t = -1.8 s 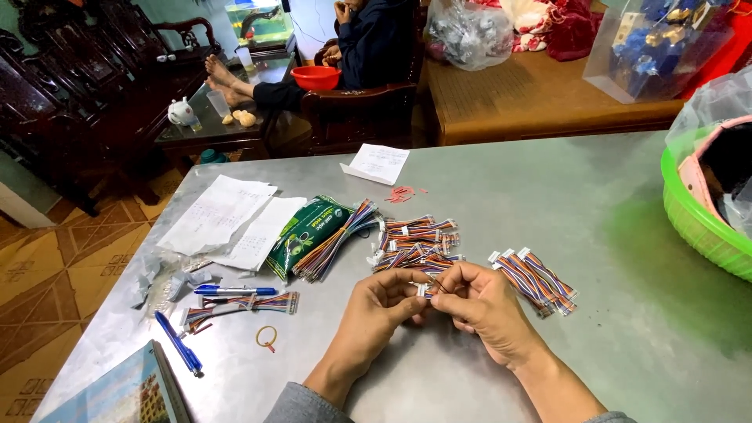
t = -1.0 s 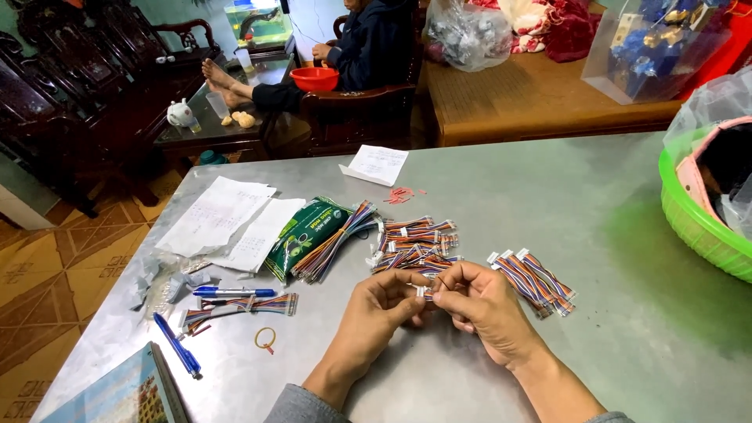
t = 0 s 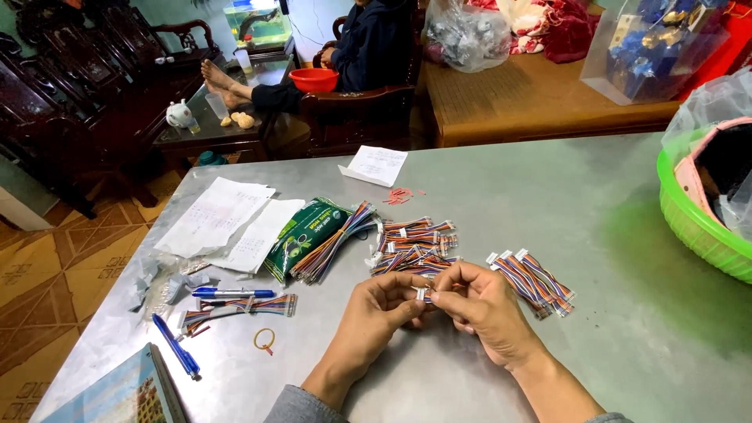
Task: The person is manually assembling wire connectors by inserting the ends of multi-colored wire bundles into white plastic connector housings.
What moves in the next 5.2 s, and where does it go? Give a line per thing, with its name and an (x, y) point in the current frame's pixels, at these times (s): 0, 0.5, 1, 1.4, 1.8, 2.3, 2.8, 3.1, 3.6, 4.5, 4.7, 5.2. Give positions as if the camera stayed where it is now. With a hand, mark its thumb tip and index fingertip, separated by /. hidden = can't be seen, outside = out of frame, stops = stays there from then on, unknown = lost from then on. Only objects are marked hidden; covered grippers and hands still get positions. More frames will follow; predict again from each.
multi-colored wire bundle with white connector: (430, 293) (429, 295) (425, 294) (469, 265) hidden hidden hidden hidden (506, 285) stops
multi-colored wire bundle with white connector: hidden hidden hidden (442, 283) (442, 283) (441, 284) (465, 256) (451, 259) (439, 276) (452, 275) (465, 282) (459, 273)
white plastic connector housing: hidden hidden hidden hidden hidden hidden hidden hidden hidden (431, 300) (431, 300) (421, 281)
left hand: (429, 301)/(432, 286) (428, 301)/(433, 286) (419, 297)/(432, 284) (389, 284)/(399, 265) (380, 298)/(393, 276) (391, 301)/(405, 281) (396, 300)/(409, 282) (414, 287)/(415, 278) (419, 303)/(421, 312) (432, 315)/(438, 290) (417, 310)/(427, 297) (416, 298)/(416, 296)
right hand: (434, 296)/(442, 297) (432, 301)/(447, 305) (426, 297)/(438, 301) (467, 268)/(474, 278) (459, 283)/(456, 265) (456, 274)/(446, 265) (468, 264)/(464, 260) (439, 275)/(437, 267) (427, 288)/(447, 296) (451, 264)/(450, 267) (454, 267)/(457, 277) (451, 284)/(451, 279)

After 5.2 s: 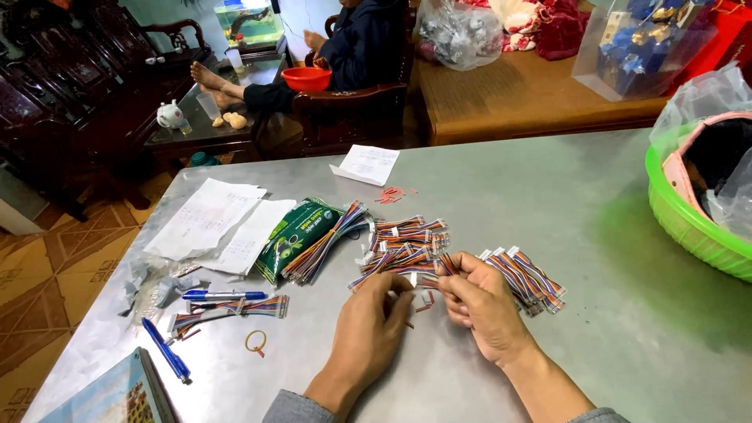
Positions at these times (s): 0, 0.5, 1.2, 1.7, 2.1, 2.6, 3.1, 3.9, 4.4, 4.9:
multi-colored wire bundle with white connector: (450, 271) (447, 275) (436, 285) (426, 290) stops
left hand: (407, 298)/(408, 295) (410, 289)/(410, 282) (403, 283)/(412, 270) (404, 284)/(409, 280) (409, 282)/(411, 287) (412, 294)/(417, 277) (412, 295)/(418, 279) (415, 288)/(414, 287) (415, 298)/(418, 282) (415, 296)/(418, 281)
right hand: (442, 282)/(442, 277) (431, 287)/(434, 285) (420, 294)/(424, 293) (415, 301)/(419, 298) (420, 291)/(426, 295) (425, 296)/(438, 297) stops

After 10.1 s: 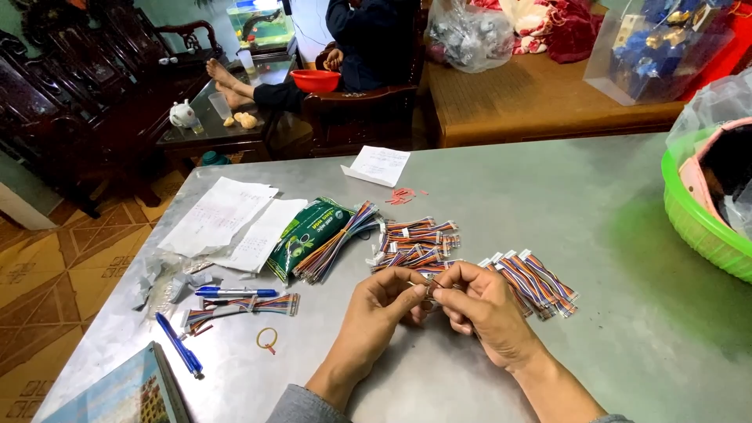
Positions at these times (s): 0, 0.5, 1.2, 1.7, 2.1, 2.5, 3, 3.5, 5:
left hand: (426, 286)/(427, 290) (427, 289)/(430, 292) (420, 294)/(434, 282) (420, 290)/(426, 281) (426, 287)/(427, 289) (423, 291)/(429, 283) (425, 292)/(430, 285) (423, 293)/(431, 285) (400, 283)/(397, 277)
right hand: (435, 292)/(439, 295) (436, 292)/(449, 296) (435, 293)/(448, 295) (432, 294)/(442, 295) (433, 294)/(443, 299) (438, 295)/(450, 297) (436, 288)/(444, 293) (438, 299)/(449, 301) (460, 273)/(460, 278)

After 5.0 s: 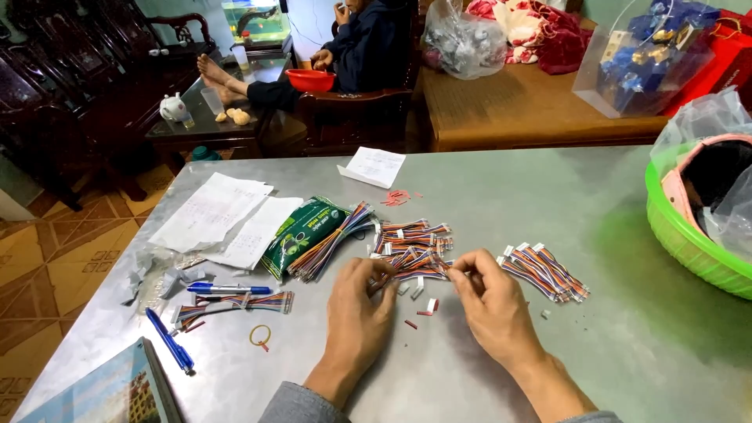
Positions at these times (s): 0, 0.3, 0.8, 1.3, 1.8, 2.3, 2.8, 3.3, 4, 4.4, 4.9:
multi-colored wire bundle with white connector: (421, 271) (431, 274) (427, 278) (439, 280) (457, 272) (447, 299) (461, 282) (450, 277) (438, 284) (433, 287) (430, 286)
left hand: (396, 283)/(393, 277) (432, 301)/(427, 314) (428, 299)/(426, 300) (428, 299)/(433, 319) (437, 323)/(440, 305) (406, 296)/(407, 292) (417, 294)/(421, 294) (415, 286)/(418, 284) (414, 286)/(424, 269) (415, 288)/(420, 283) (421, 285)/(421, 288)
right hand: (455, 274)/(455, 280) (436, 277)/(442, 275) (427, 282)/(434, 298) (427, 283)/(433, 297) (451, 263)/(453, 268) (431, 286)/(432, 290) (450, 267)/(450, 274) (437, 287)/(440, 287) (428, 295)/(424, 292) (424, 297)/(424, 296) (425, 294)/(430, 296)

